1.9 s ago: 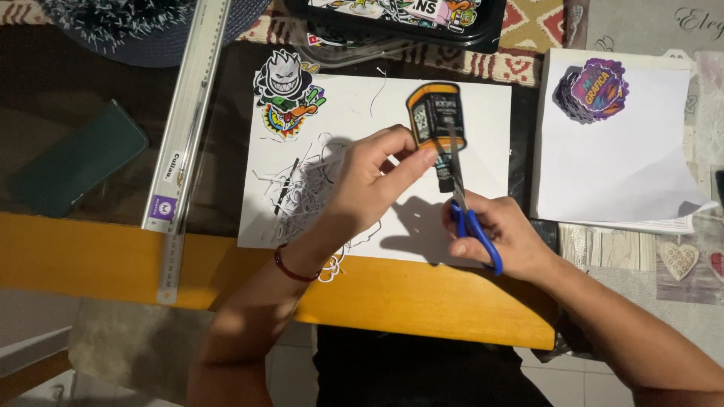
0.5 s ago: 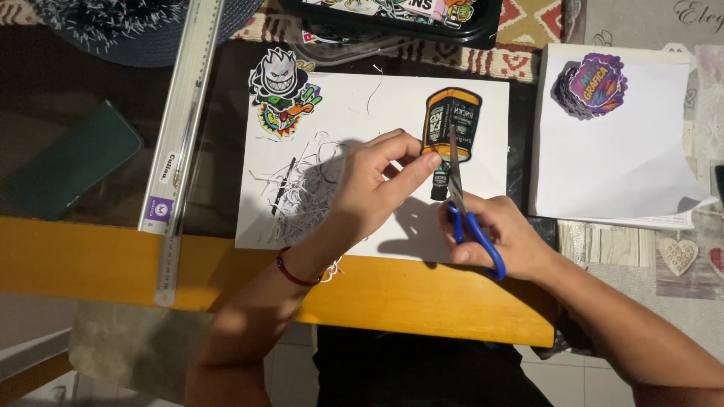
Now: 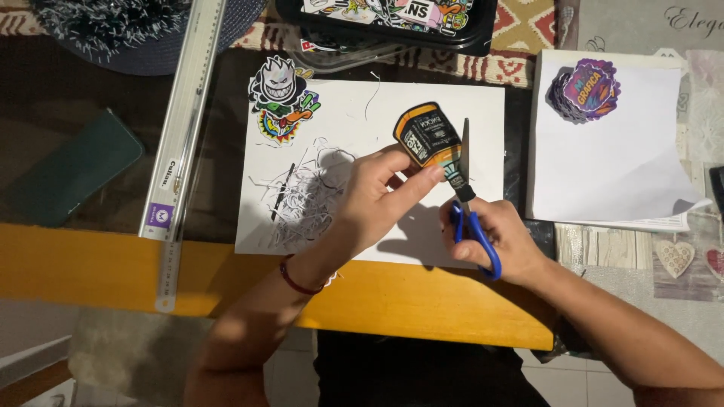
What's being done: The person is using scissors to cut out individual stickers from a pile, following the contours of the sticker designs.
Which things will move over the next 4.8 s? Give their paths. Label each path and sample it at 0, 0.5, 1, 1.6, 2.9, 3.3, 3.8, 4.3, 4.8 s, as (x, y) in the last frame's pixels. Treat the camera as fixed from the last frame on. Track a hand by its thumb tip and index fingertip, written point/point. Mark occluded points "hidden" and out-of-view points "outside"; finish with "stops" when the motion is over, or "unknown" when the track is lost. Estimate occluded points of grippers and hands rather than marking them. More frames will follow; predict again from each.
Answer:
black and orange bottle sticker: (432, 144) (434, 162) (436, 164) (430, 144) (428, 162) (438, 174) (441, 178) (442, 177) (429, 164)
left hand: (436, 173)/(430, 183) (446, 189)/(439, 213) (453, 186)/(441, 209) (440, 169)/(430, 190) (429, 168)/(422, 184) (439, 175)/(430, 195) (445, 179)/(432, 203) (442, 177)/(427, 203) (438, 165)/(434, 171)
right hand: (450, 251)/(445, 230) (450, 259)/(448, 238) (450, 258)/(451, 235) (447, 250)/(449, 229) (448, 248)/(453, 233) (449, 261)/(452, 241) (454, 267)/(453, 243) (453, 256)/(451, 238) (454, 247)/(450, 224)

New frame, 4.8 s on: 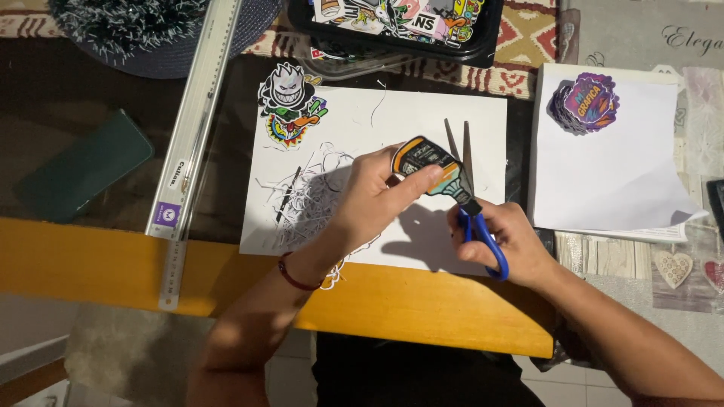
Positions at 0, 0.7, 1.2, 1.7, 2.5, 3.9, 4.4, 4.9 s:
blue-handled scissors: (469, 203) (464, 206) (457, 204) (465, 208) (463, 203) (472, 197) (463, 182) (463, 191)
black and orange bottle sticker: (433, 170) (426, 158) (423, 152) (440, 172) (439, 170) (444, 185) (437, 171) (434, 187)
left hand: (442, 170)/(437, 176) (432, 166)/(426, 174) (419, 160)/(416, 171) (432, 177)/(428, 187) (427, 177)/(423, 186) (443, 186)/(440, 198) (434, 174)/(428, 185) (441, 184)/(454, 165)
right hand: (456, 252)/(451, 229) (453, 253)/(453, 237) (448, 258)/(450, 242) (449, 269)/(447, 241) (443, 250)/(452, 239) (451, 242)/(456, 240) (444, 220)/(455, 231) (446, 227)/(451, 228)

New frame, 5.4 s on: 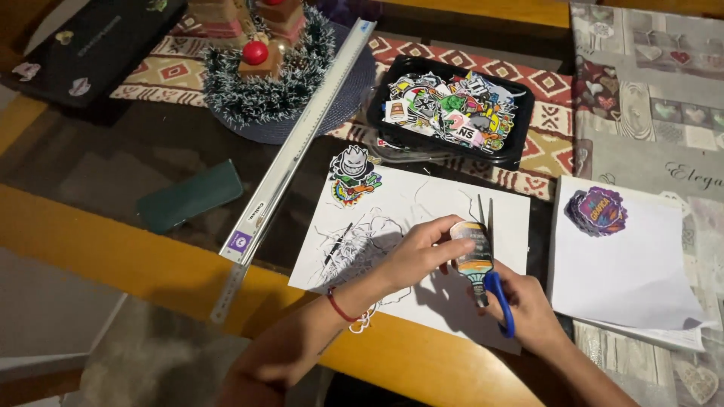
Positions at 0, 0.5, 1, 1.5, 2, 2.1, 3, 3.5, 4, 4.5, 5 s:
left hand: (473, 242)/(473, 246) (484, 226)/(474, 243) (483, 223)/(484, 237) (485, 227)/(482, 245) (484, 228)/(473, 247) (484, 228)/(471, 249) (490, 235)/(486, 252) (490, 234)/(490, 250) (489, 235)/(488, 251) (489, 230)/(485, 248) (484, 227)/(481, 245)
right hand: (478, 291)/(468, 276) (482, 286)/(479, 284) (480, 286)/(476, 283) (481, 290)/(484, 289) (475, 288)/(480, 286) (474, 288)/(478, 289) (477, 297)/(483, 290) (478, 298)/(487, 296) (479, 298)/(487, 297) (476, 297)/(483, 294) (472, 297)/(480, 293)

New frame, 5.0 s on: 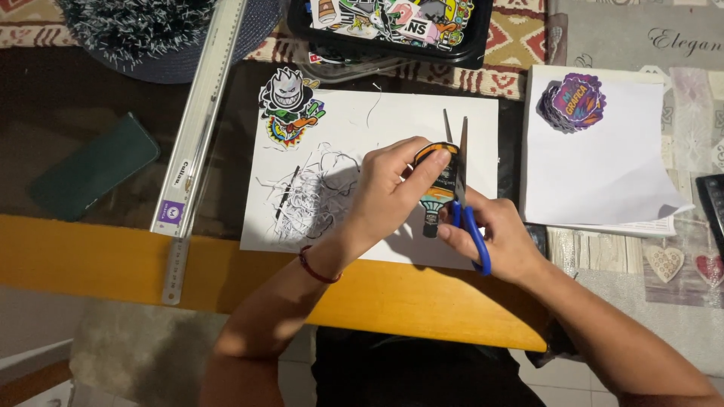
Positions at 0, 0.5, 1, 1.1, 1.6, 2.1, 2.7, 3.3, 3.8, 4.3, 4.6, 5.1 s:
blue-handled scissors: (460, 193) (466, 193) (468, 191) (467, 190) (462, 188) (458, 190) (456, 191) (452, 191) (482, 175) (479, 176) (459, 187) (469, 186)
black and orange bottle sticker: (436, 181) (444, 184) (449, 186) (447, 184) (425, 168) (423, 164) (419, 167) (411, 165) (452, 150) (445, 148) (420, 149) (436, 161)
left hand: (442, 150)/(442, 171) (449, 156)/(450, 176) (449, 158)/(449, 181) (446, 156)/(445, 179) (444, 145)/(444, 162) (440, 150)/(439, 161) (435, 156)/(428, 169) (434, 157)/(432, 169) (448, 245)/(458, 131) (464, 211)/(455, 121) (434, 139)/(436, 163) (446, 153)/(442, 185)
right hand: (439, 230)/(448, 223) (450, 226)/(455, 223) (439, 221)/(447, 226) (443, 222)/(449, 225) (440, 223)/(442, 225) (436, 227)/(439, 223) (437, 231)/(441, 224) (436, 230)/(440, 229) (453, 209)/(453, 217) (449, 215)/(450, 220) (437, 227)/(439, 229) (440, 227)/(437, 213)

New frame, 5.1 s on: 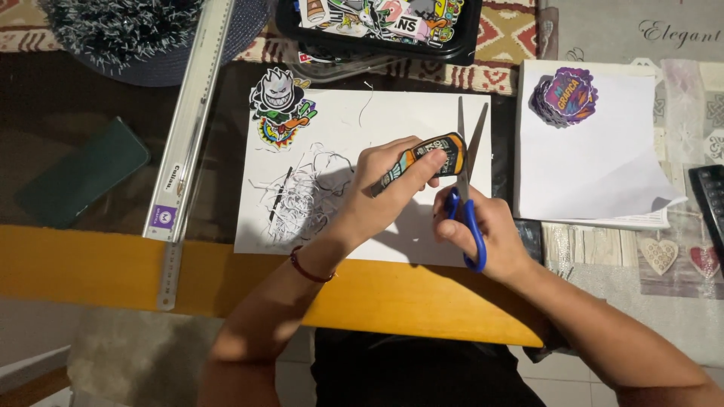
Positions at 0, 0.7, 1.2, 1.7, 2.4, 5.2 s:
blue-handled scissors: (463, 183) (457, 182) (454, 182) (456, 182) (448, 173) (513, 145)
black and orange bottle sticker: (428, 159) (414, 150) (409, 146) (418, 157) (395, 135) hidden
left hand: (437, 151)/(434, 184) (425, 146)/(416, 172) (420, 144)/(414, 164) (429, 154)/(417, 176) (413, 146)/(399, 145) unknown
right hand: (434, 225)/(431, 211) (433, 229)/(437, 220) (432, 228)/(437, 222) (432, 230)/(436, 214) (431, 211)/(433, 217) (480, 183)/(468, 152)

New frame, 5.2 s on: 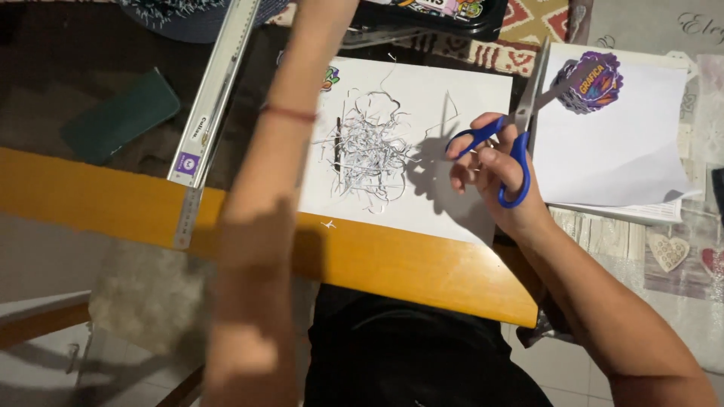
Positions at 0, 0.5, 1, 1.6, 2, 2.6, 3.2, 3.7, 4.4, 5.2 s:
blue-handled scissors: (521, 118) (516, 116) (514, 110) (504, 109) (499, 112) (499, 113) (500, 114) (500, 115) (459, 146) (458, 152)
white grinning flame-head sticker: (300, 48) (300, 48) (300, 48) (308, 54) (302, 54) (293, 58) (295, 83) (321, 101) (418, 94) (424, 100)
pile of thin paper trimmings: (369, 156) (378, 146) (403, 137) (397, 138) stops
small stack of colorful cartoon stickers: (327, 78) (327, 78) (327, 78) (327, 78) (327, 78) (327, 78) (306, 88) (313, 130) (301, 116) (301, 116)
right hand: (484, 152)/(477, 124) (483, 145)/(475, 123) (488, 128)/(481, 118) (476, 127)/(470, 127) (472, 130)/(465, 130) (474, 129)/(466, 128) (475, 132)/(465, 128) (474, 131)/(462, 128) (431, 187)/(433, 173) (432, 196)/(439, 183)

